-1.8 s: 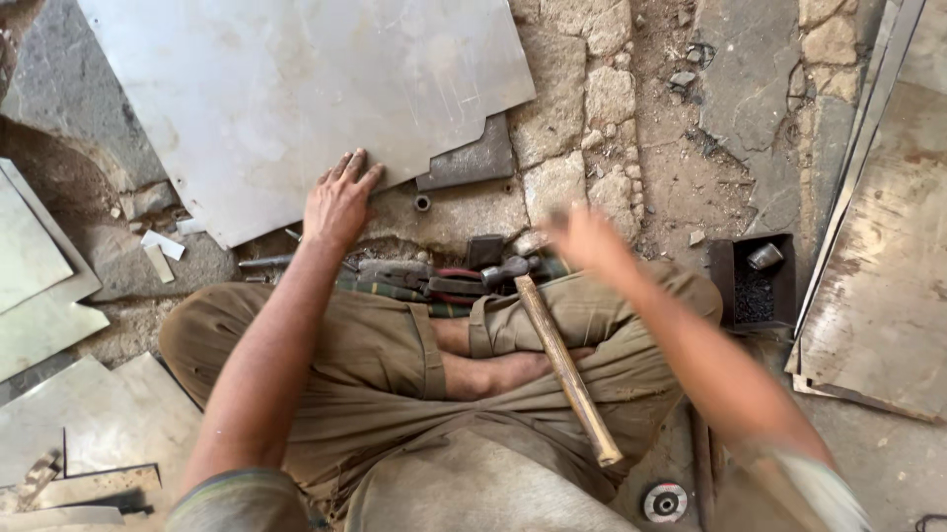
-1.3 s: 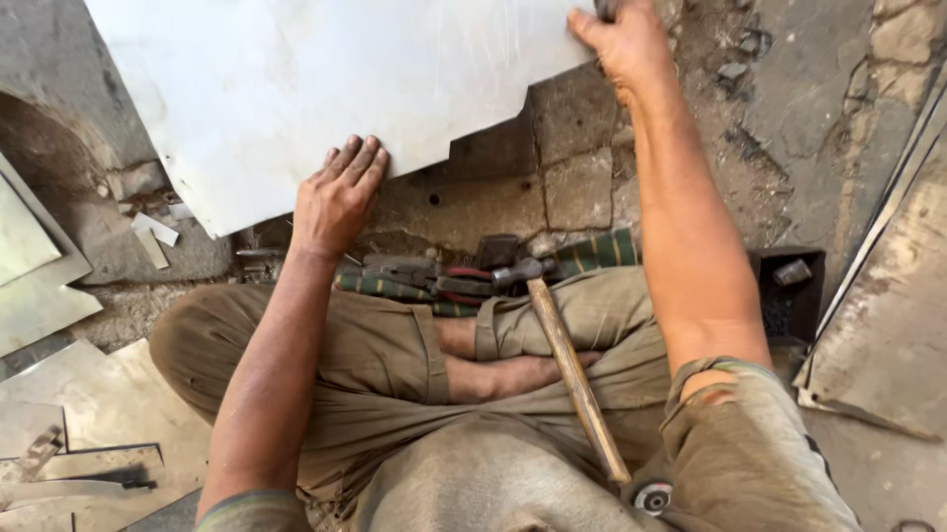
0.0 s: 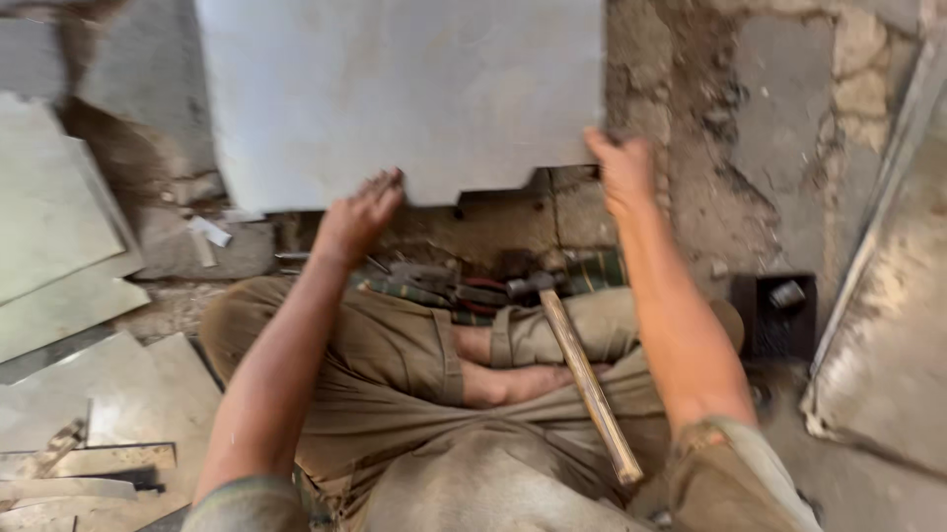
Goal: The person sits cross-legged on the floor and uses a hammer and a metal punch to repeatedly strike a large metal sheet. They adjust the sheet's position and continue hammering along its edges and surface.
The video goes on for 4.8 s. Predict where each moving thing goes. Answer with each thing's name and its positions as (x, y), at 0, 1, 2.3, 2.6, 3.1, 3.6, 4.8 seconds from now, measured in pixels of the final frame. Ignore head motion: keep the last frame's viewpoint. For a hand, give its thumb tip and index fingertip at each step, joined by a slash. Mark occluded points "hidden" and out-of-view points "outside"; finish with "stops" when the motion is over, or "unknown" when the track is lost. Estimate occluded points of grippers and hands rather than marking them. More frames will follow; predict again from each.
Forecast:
wooden-handled ball-peen hammer: (583, 372) (583, 372) (687, 390) (680, 291) (656, 260) (640, 208) (884, 278)
steel chisel punch: hidden hidden (484, 235) (441, 82) (498, 83) (508, 83) (515, 96)
left hand: (370, 211)/(395, 186) (442, 257)/(443, 233) (491, 251)/(498, 239) (459, 109)/(458, 81) (506, 91)/(504, 74) (513, 108)/(513, 80) (521, 114)/(510, 97)
right hand: (592, 132)/(592, 144) (598, 247)/(628, 230) (665, 404)/(670, 363) (657, 334)/(659, 300) (627, 315)/(638, 288) (619, 271)/(637, 249) (823, 262)/(824, 223)

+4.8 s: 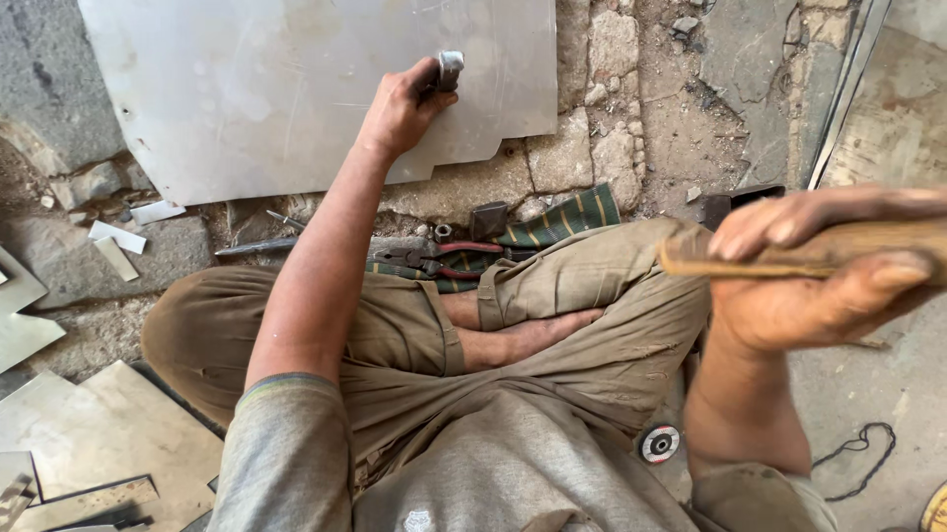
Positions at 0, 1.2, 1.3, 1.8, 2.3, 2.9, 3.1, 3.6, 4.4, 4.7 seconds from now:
wooden-handled ball-peen hammer: (858, 248) (567, 128) (588, 137) (841, 265) (646, 148) (563, 129) (654, 153) (814, 214) (668, 190) (627, 208)
steel chisel punch: (447, 74) (449, 71) (434, 60) (452, 68) (441, 60) (462, 70) (446, 56) (461, 62) (401, 36) (421, 55)
left hand: (456, 93)/(441, 76) (460, 88)/(450, 69) (453, 84)/(449, 57) (463, 90)/(459, 65) (459, 78)/(452, 59) (470, 83)/(460, 65) (465, 78)/(457, 55) (471, 81)/(465, 55) (427, 55)/(412, 23) (440, 73)/(429, 53)
right hand: (796, 236)/(793, 195) (575, 203)/(590, 194) (588, 210)/(595, 203) (824, 270)/(827, 231) (626, 222)/(629, 209) (620, 202)/(630, 197) (627, 217)/(629, 207) (734, 246)/(730, 224) (632, 252)/(636, 232) (613, 258)/(613, 246)

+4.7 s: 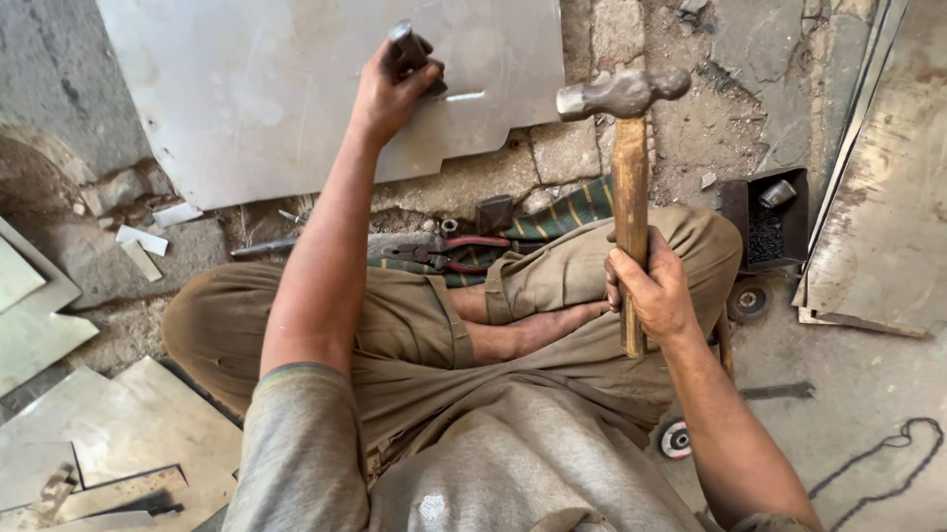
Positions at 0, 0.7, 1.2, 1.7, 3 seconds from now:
wooden-handled ball-peen hammer: (630, 199) (792, 195) (631, 120) (533, 128) (536, 120)
steel chisel punch: (416, 55) (440, 80) (445, 69) (451, 74) (435, 82)
left hand: (436, 72)/(424, 52) (453, 97)/(444, 74) (453, 92)/(448, 69) (458, 93)/(447, 69) (449, 98)/(443, 72)
right hand: (618, 252)/(617, 239) (649, 208)/(637, 176) (595, 185)/(584, 176) (555, 179)/(572, 175) (556, 185)/(567, 188)

